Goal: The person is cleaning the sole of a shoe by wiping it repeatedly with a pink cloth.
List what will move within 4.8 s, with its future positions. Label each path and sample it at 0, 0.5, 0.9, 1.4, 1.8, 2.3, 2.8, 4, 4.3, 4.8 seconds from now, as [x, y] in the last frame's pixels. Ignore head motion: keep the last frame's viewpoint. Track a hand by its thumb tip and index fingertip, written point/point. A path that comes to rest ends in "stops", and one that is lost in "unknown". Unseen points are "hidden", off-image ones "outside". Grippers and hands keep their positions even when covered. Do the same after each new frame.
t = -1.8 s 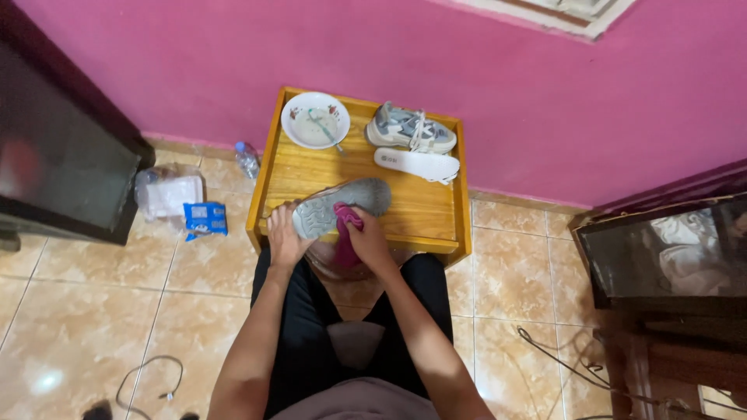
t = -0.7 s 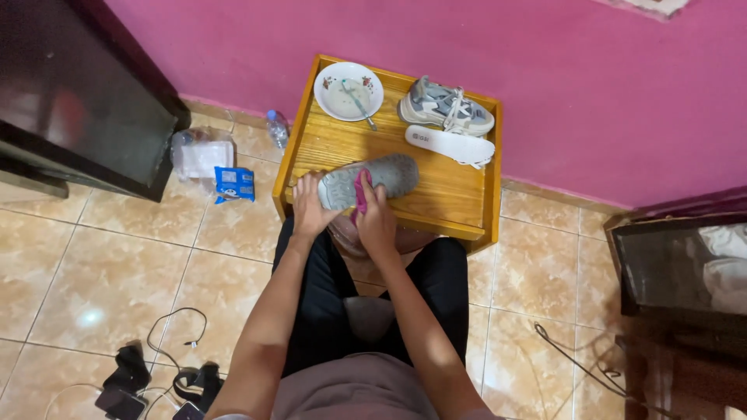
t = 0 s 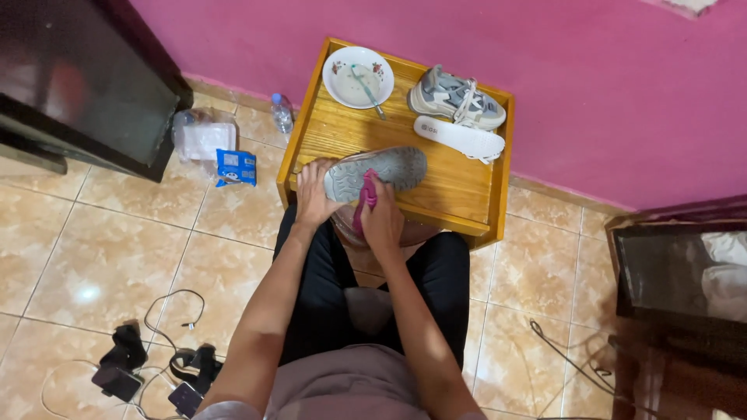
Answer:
pink cloth: [368, 195] [352, 213] [329, 184] [319, 166] [370, 209] [357, 198] [357, 194] [374, 188] [355, 200] [362, 198]
left hand: [352, 201]/[334, 162] [345, 199]/[336, 161] [335, 187]/[331, 170] [328, 182]/[322, 164] [351, 199]/[329, 162] [347, 200]/[332, 164] [349, 198]/[328, 163] [353, 199]/[330, 161] [347, 201]/[325, 164] [349, 205]/[336, 162]
right hand: [368, 201]/[371, 174] [355, 223]/[345, 191] [330, 200]/[327, 164] [321, 190]/[315, 163] [366, 228]/[374, 200] [351, 218]/[359, 184] [349, 218]/[359, 180] [369, 210]/[377, 172] [350, 224]/[355, 179] [366, 215]/[361, 185]

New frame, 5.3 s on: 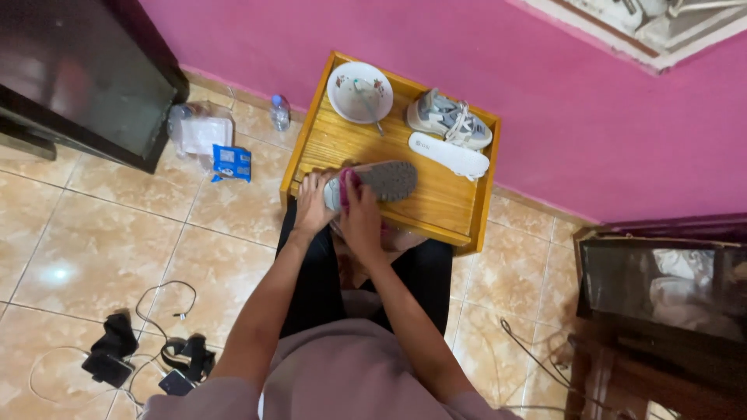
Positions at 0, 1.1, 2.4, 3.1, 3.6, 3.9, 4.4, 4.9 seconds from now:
pink cloth: [348, 187] [370, 197] [367, 195] [377, 194] [332, 190] [360, 203] [334, 199] [376, 181]
left hand: [343, 208]/[332, 176] [347, 207]/[332, 170] [344, 208]/[332, 174] [345, 209]/[331, 170] [332, 199]/[329, 178] [344, 209]/[332, 174] [335, 190]/[328, 159] [355, 196]/[332, 167]
right hand: [344, 209]/[347, 176] [371, 219]/[372, 186] [359, 212]/[369, 184] [378, 204]/[376, 187] [328, 208]/[327, 180] [361, 213]/[356, 196] [334, 213]/[325, 192] [366, 196]/[374, 171]

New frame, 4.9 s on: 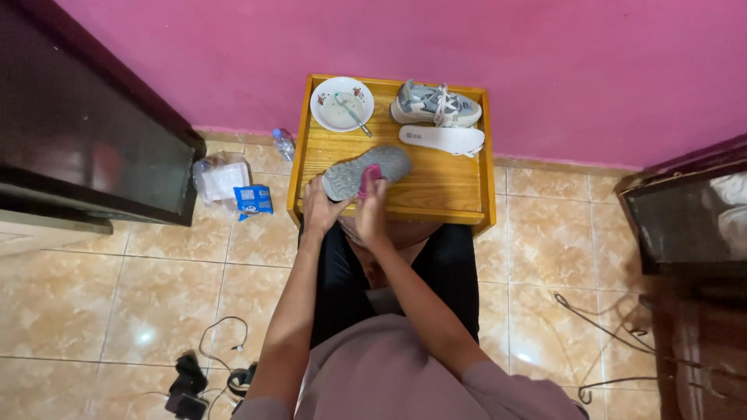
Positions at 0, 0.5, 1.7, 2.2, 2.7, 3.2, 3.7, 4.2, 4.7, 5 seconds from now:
grey and white sneaker: [365, 173] [367, 173] [365, 181] [368, 185] [372, 186] [369, 186] [365, 178] stops
pink cloth: [370, 180] [355, 169] [377, 159] [429, 160] [350, 188] [375, 179] [355, 189] [400, 164] [349, 204] [398, 162]
left hand: [355, 199]/[328, 177] [349, 202]/[326, 181] [348, 211]/[329, 185] [343, 213]/[332, 187] [341, 212]/[336, 185] [346, 216]/[335, 185] [350, 212]/[329, 186] [356, 195]/[325, 179] [351, 199]/[325, 179] [358, 202]/[332, 184]
right hand: [365, 196]/[366, 170] [350, 198]/[352, 163] [374, 170]/[375, 155] [426, 163]/[428, 155] [352, 210]/[343, 187] [388, 200]/[374, 170] [350, 211]/[352, 182] [396, 172]/[396, 163] [356, 198]/[352, 189] [395, 174]/[395, 159]

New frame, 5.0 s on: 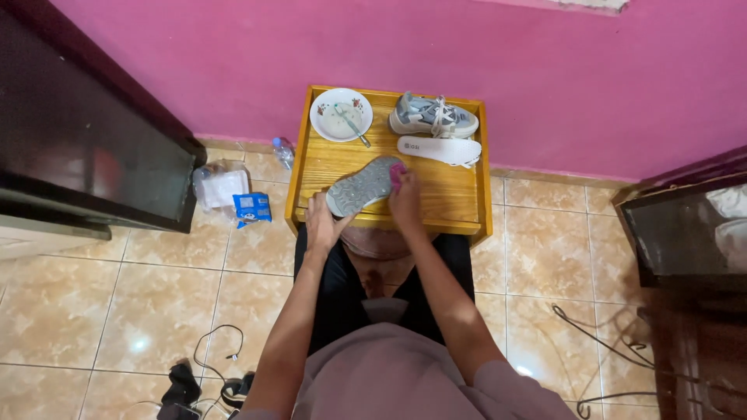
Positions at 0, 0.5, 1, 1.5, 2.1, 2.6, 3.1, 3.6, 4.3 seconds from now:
pink cloth: [397, 175] [353, 217] [363, 209] [369, 226] [367, 216] [350, 217] [347, 219] [347, 208] [361, 221]
right hand: [394, 188]/[394, 172] [358, 225]/[352, 200] [357, 207]/[361, 203] [360, 226]/[365, 222] [360, 218]/[364, 210] [350, 224]/[349, 215] [350, 229]/[344, 211] [348, 219]/[347, 196] [362, 232]/[351, 211]

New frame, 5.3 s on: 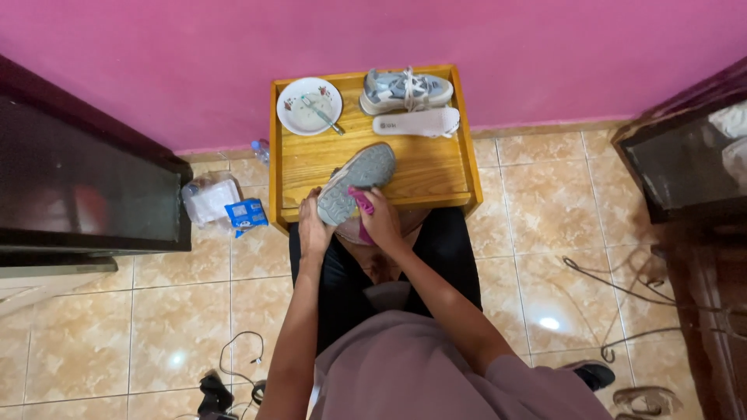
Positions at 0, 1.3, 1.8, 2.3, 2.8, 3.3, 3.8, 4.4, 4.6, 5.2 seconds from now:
grey and white sneaker: [356, 182] [355, 183] [352, 177] [350, 174] [329, 178] [327, 187] [318, 166] [317, 168] [316, 171] [320, 178]
pink cloth: [363, 204] [359, 199] [367, 183] [355, 200] [392, 137] [462, 145] [453, 145] stops
left hand: [341, 219]/[320, 191] [343, 219]/[322, 186] [345, 209]/[318, 181] [347, 210]/[320, 180] [332, 207]/[299, 184] [298, 184]/[292, 208] [298, 193]/[278, 188] [305, 182]/[294, 165] [300, 185]/[284, 170] [286, 170]/[271, 168]
right hand: [359, 206]/[361, 192] [356, 212]/[356, 185] [367, 185]/[370, 160] [350, 198]/[352, 183] [394, 126]/[402, 104] [474, 136]/[483, 118] [464, 134]/[476, 113] [330, 126]/[338, 110] [337, 117]/[335, 108] [336, 108]/[344, 111]

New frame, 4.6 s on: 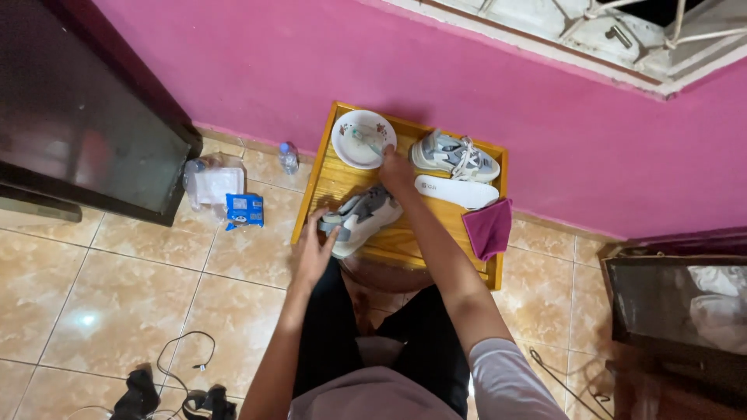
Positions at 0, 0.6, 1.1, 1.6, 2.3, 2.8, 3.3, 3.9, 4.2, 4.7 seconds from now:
grey and white sneaker: [361, 218] [365, 228] [373, 237] [390, 237] [390, 244] [389, 247] [387, 243] [384, 234] [385, 239] [386, 244]
teal toothbrush: [369, 144] [372, 153] [410, 194] [404, 268] [396, 274] [398, 274] [392, 270] [402, 261] [410, 274] [426, 266]
left hand: [340, 228]/[329, 206] [337, 211]/[317, 199] [372, 266]/[327, 208] [392, 267]/[343, 214] [372, 270]/[339, 219] [373, 276]/[341, 223] [373, 272]/[336, 222] [368, 266]/[350, 229] [360, 270]/[348, 237] [377, 278]/[348, 241]
right hand: [384, 163]/[385, 154] [388, 155]/[392, 159] [418, 225]/[416, 219] [409, 283]/[402, 279] [394, 286]/[396, 282] [398, 281]/[395, 271] [389, 286]/[393, 272] [403, 286]/[401, 275] [407, 288]/[407, 283] [425, 283]/[424, 276]

